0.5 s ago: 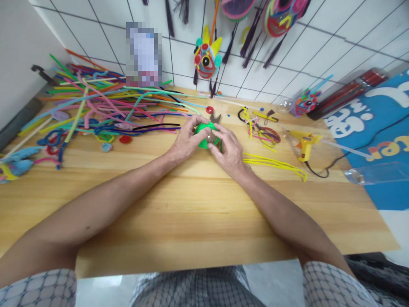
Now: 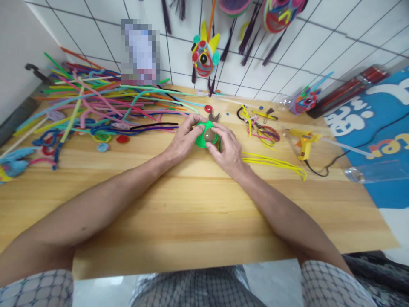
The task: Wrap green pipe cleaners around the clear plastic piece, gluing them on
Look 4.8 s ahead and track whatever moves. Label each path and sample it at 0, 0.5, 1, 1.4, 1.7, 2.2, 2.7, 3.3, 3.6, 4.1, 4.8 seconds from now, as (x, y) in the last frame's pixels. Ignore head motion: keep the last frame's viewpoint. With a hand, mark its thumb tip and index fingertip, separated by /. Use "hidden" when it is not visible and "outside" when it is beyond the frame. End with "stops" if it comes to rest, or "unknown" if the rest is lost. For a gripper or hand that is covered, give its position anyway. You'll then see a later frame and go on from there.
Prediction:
left hand: (204, 126)/(205, 123) (207, 126)/(206, 123) (207, 127)/(206, 123) (203, 126)/(206, 124) (208, 130)/(207, 123) (208, 129)/(206, 125) (208, 130)/(207, 124) (206, 131)/(209, 127) (208, 131)/(209, 130) (208, 132)/(209, 131) (208, 130)/(208, 126)

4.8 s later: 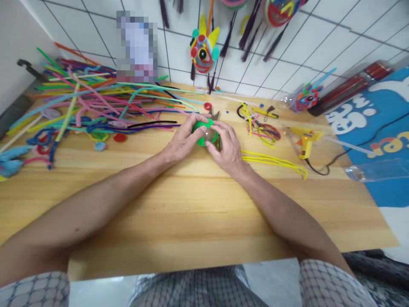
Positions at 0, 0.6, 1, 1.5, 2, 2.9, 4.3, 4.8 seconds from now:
clear plastic dome wrapped in green pipe cleaner: (205, 133) (205, 133) (205, 134) (206, 133) (208, 132) (205, 131) (207, 128) (211, 121)
left hand: (208, 128)/(208, 124) (209, 127)/(208, 125) (209, 128)/(208, 125) (207, 129)/(210, 127) (206, 129)/(208, 128) (203, 123)/(207, 120) (208, 124)/(209, 117) (211, 115)/(210, 109)
right hand: (207, 142)/(206, 126) (207, 142)/(206, 127) (207, 142)/(207, 127) (206, 142)/(208, 125) (207, 141)/(208, 125) (208, 141)/(209, 127) (208, 137)/(209, 123) (209, 130)/(212, 112)

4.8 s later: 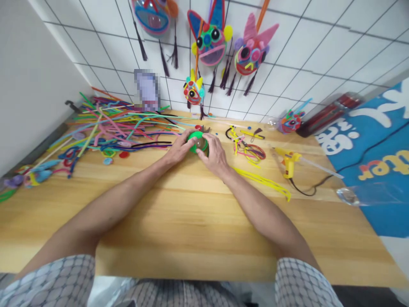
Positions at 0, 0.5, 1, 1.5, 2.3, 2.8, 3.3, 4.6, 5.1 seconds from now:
clear plastic dome wrapped in green pipe cleaner: (197, 142) (197, 142) (197, 146) (198, 146) stops
yellow hot glue gun: (289, 160) (289, 160) (289, 160) (289, 160) (289, 160) (289, 160) (250, 141) (231, 149) (231, 149)
left hand: (197, 139)/(198, 133) (196, 139)/(198, 133) (198, 146)/(197, 136) (197, 149)/(201, 137) (195, 153)/(197, 138) (195, 154)/(199, 141) (195, 152)/(200, 139) (198, 157)/(201, 139) (198, 157)/(201, 138)
right hand: (196, 150)/(198, 136) (205, 143)/(204, 137) (201, 142)/(203, 141) (201, 143)/(205, 142) (213, 155)/(218, 151) (284, 163)/(291, 165) (241, 147)/(246, 147) (224, 155)/(229, 157) (225, 156)/(228, 156)

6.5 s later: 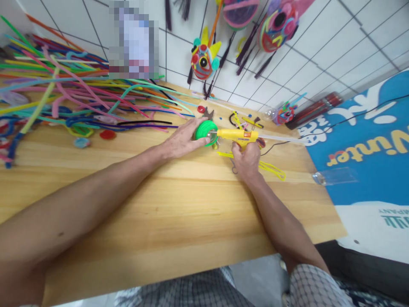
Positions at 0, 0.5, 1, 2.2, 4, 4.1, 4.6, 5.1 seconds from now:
yellow hot glue gun: (242, 136) (242, 137) (242, 136) (243, 137) (295, 132) (293, 136) (290, 146) (290, 146)
right hand: (235, 144)/(238, 145) (235, 144)/(238, 146) (236, 144)/(239, 147) (236, 144)/(238, 146) (284, 137)/(288, 134) (284, 143)/(288, 140) (261, 151)/(264, 145) (210, 143)/(214, 131)

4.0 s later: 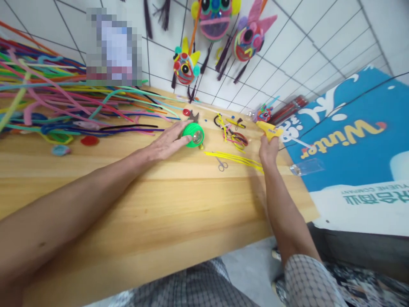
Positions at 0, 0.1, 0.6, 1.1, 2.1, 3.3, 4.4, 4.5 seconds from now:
yellow hot glue gun: (270, 130) (270, 134) (264, 143) stops
right hand: (263, 136)/(266, 132) (264, 140)/(267, 138) (244, 149)/(246, 143) (196, 144)/(200, 132) stops

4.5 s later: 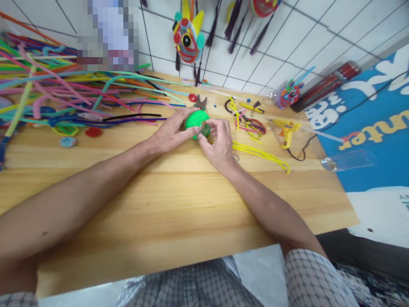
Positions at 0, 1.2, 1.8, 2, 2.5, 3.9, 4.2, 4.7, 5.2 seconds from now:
right hand: (200, 134)/(204, 123) (201, 136)/(196, 126) (200, 134)/(206, 122) stops

